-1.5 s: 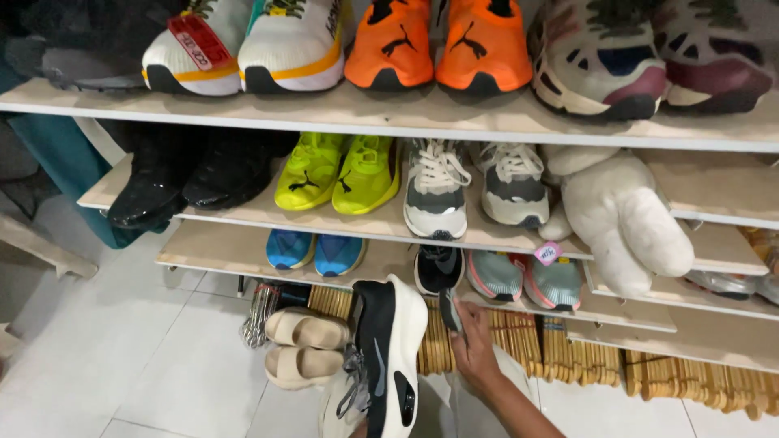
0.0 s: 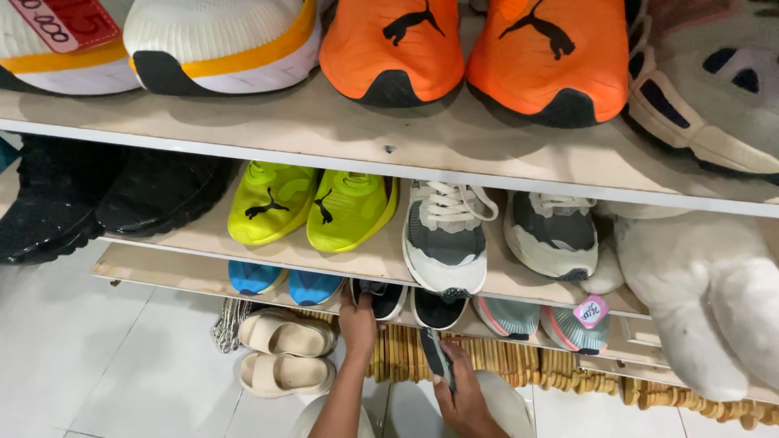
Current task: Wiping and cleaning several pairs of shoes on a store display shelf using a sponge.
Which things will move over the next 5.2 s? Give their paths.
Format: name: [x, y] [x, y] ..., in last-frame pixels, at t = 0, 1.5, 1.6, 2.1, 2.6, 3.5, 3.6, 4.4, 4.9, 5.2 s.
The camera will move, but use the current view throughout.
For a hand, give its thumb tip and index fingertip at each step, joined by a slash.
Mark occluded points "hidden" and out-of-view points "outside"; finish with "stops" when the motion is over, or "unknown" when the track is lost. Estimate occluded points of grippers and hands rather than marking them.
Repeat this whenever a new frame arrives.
grey-green cleaning sponge: [436, 356] [486, 375] [484, 401] [480, 412] outside [500, 348] [514, 361] [436, 397] [484, 329] [493, 336]
blue running shoe with yellow sole: [314, 287] [377, 423] [395, 423] [403, 417] [411, 398] [412, 423] [412, 436] [424, 421] stops
left hand: [365, 292]/[355, 278] outside outside outside outside outside/[351, 434] outside/[340, 430] outside outside/[357, 433] [425, 433]/[425, 403]
right hand: [438, 376]/[447, 346] [481, 398]/[494, 366] [476, 429]/[491, 392] outside/[463, 420] outside [510, 366]/[506, 339] [519, 361]/[513, 340] [446, 418]/[440, 385] [489, 345]/[485, 319] [500, 353]/[493, 331]

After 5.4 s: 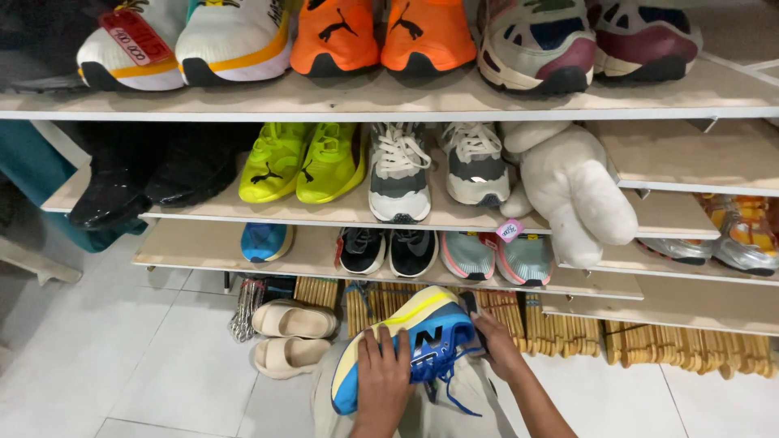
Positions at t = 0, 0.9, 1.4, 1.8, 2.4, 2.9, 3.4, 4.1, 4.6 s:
grey-green cleaning sponge: [471, 310] [385, 326] [381, 349] [384, 274] [376, 269] [377, 278] [396, 290] [338, 395] [408, 335]
blue running shoe with yellow sole: [408, 348] [352, 374] [364, 359] [310, 299] [324, 261] [324, 254] [319, 236] stops
blue running shoe with yellow sole: [265, 241] [265, 241] [265, 241] [265, 241] [265, 241] [265, 241] [271, 254] [344, 325] [379, 347]
left hand: [412, 383]/[399, 329] [330, 380]/[357, 375] [337, 384]/[362, 374] [310, 317]/[295, 327] [337, 245]/[325, 231] [332, 256]/[320, 244] [278, 267]/[287, 273] [296, 401]/[319, 402] [334, 409]/[356, 406]
right hand: [474, 313]/[466, 306] [393, 356]/[367, 341] [401, 358]/[380, 333] [390, 295]/[381, 263] [385, 284]/[380, 254] [385, 292]/[381, 262] [401, 309]/[397, 277] [367, 389]/[349, 365] [403, 370]/[389, 351]

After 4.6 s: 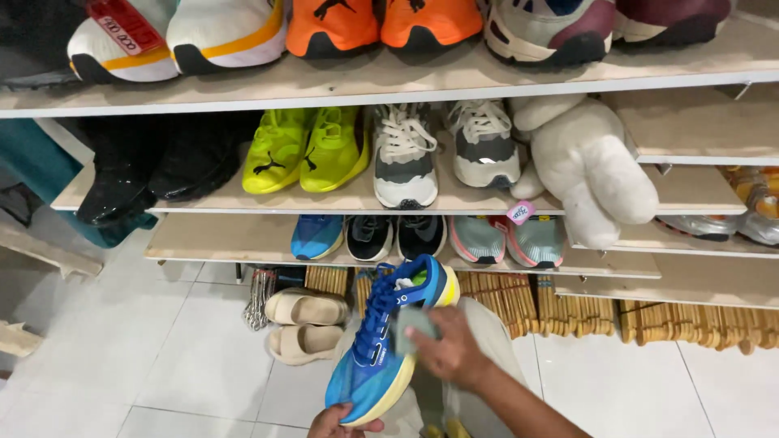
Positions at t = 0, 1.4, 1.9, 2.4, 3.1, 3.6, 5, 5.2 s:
grey-green cleaning sponge: [415, 330] [495, 304] [441, 317] [491, 280] [480, 291] [497, 285] [387, 311] [365, 343]
blue running shoe with yellow sole: [387, 341] [424, 335] [436, 337] [442, 341] [439, 343] [441, 336] [364, 352] [357, 353]
left hand: [345, 402]/[367, 398] [377, 397]/[361, 357] [398, 381]/[382, 353] [397, 389]/[383, 359] [393, 393]/[382, 362] [394, 390]/[379, 361] [336, 362]/[355, 348] [334, 362]/[360, 344]
right hand: [411, 365]/[396, 347] [502, 311]/[499, 293] [452, 343]/[436, 320] [478, 310]/[468, 285] [477, 318]/[468, 291] [501, 307]/[495, 280] [402, 330]/[370, 314] [381, 360]/[351, 356]

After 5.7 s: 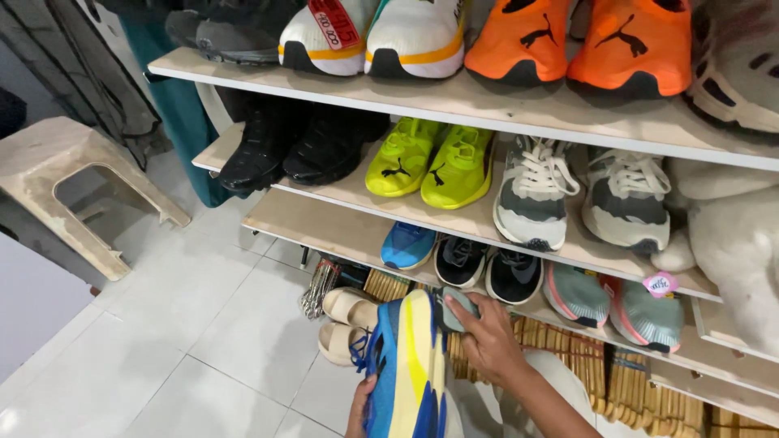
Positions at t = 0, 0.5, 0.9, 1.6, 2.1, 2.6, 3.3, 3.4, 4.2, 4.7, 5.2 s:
grey-green cleaning sponge: [458, 309] [439, 314] [437, 318] [454, 303] [604, 316] [622, 348] [619, 369] [623, 368] [499, 382] [542, 356] [463, 402]
blue running shoe with yellow sole: [405, 367] [337, 280] [361, 265] [329, 245] [360, 233] stops
grey and white sneaker: [627, 201] [627, 201] [627, 201] [627, 201] [627, 201] [627, 201] [601, 236] [579, 262] [468, 385] [464, 380] [472, 378]
left hand: [372, 373]/[397, 365] [333, 265]/[317, 262] [366, 229]/[357, 220] [370, 237]/[360, 225] [506, 229]/[522, 246] [561, 251]/[569, 261] [544, 275]/[550, 281] [504, 313]/[515, 316] [407, 417]/outside stops
right hand: [469, 336]/[450, 302] [447, 332]/[438, 297] [446, 331]/[434, 303] [458, 326]/[451, 289] [610, 349]/[619, 308] [630, 376]/[638, 339] [621, 390]/[630, 354] [624, 390]/[634, 354] [497, 412]/[490, 377] [524, 386]/[515, 358] [495, 403]/[480, 374]

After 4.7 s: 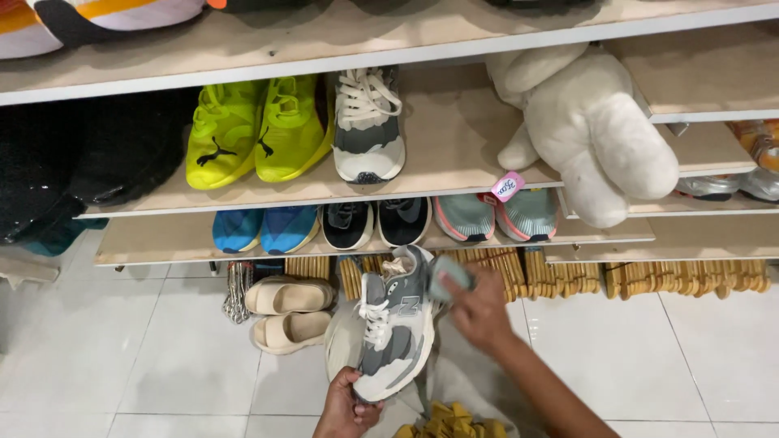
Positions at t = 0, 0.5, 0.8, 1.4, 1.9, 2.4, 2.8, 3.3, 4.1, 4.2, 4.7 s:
grey-green cleaning sponge: [449, 280] [393, 350] [436, 278] [464, 241] [407, 318] [474, 254] [457, 256] [447, 264] [485, 284] [479, 280] [476, 277]
grey and white sneaker: [396, 325] [403, 320] [401, 328] [416, 329] [419, 321] [421, 324] [422, 327] [424, 329] [427, 299] stops
left hand: [357, 372]/[378, 382] [361, 374]/[382, 385] [364, 377]/[387, 389] [374, 381]/[380, 378] [384, 379]/[362, 334] [383, 386]/[362, 347] [382, 387]/[364, 348] [383, 381]/[353, 334] [426, 336]/[409, 285] stops
right hand: [442, 312]/[425, 293] [423, 337]/[399, 320] [451, 299]/[433, 274] [471, 266]/[461, 235] [428, 336]/[404, 309] [472, 280]/[456, 254] [459, 284]/[444, 257] [461, 280]/[450, 256] [491, 305]/[493, 275] [485, 302]/[483, 271] [490, 302]/[490, 270]

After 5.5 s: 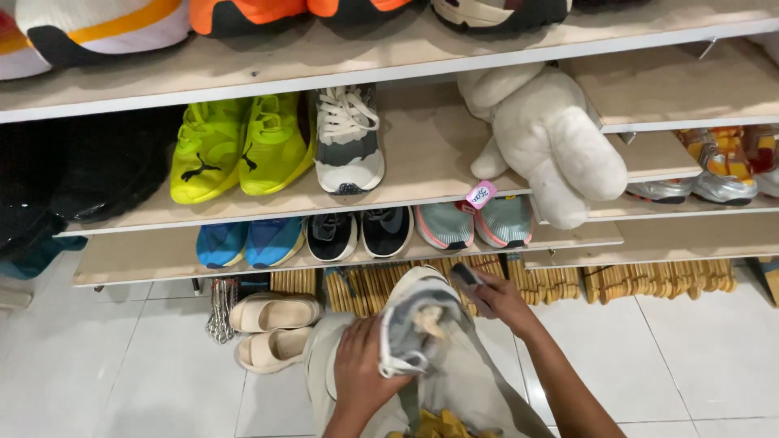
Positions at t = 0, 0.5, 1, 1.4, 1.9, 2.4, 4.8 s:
grey-green cleaning sponge: [471, 286] [391, 343] [418, 283] [473, 267] [455, 272] [477, 218] [357, 380]
grey and white sneaker: [408, 326] [377, 356] [385, 351] [391, 321] [432, 196] [444, 157] [422, 101]
grey and white sneaker: [348, 141] [348, 141] [348, 141] [348, 141] [348, 141] [348, 141] [373, 300]
left hand: [404, 362]/[387, 328] [341, 345]/[378, 334] [350, 365]/[381, 359] [357, 360]/[360, 343] [459, 190]/[407, 202] [462, 190]/[405, 146] [335, 363]/[357, 357]
right hand: [476, 288]/[467, 273] [401, 366]/[376, 354] [428, 309]/[403, 285] [480, 293]/[477, 250] [448, 284]/[461, 256] [455, 238]/[492, 189] [373, 396]/[346, 386]

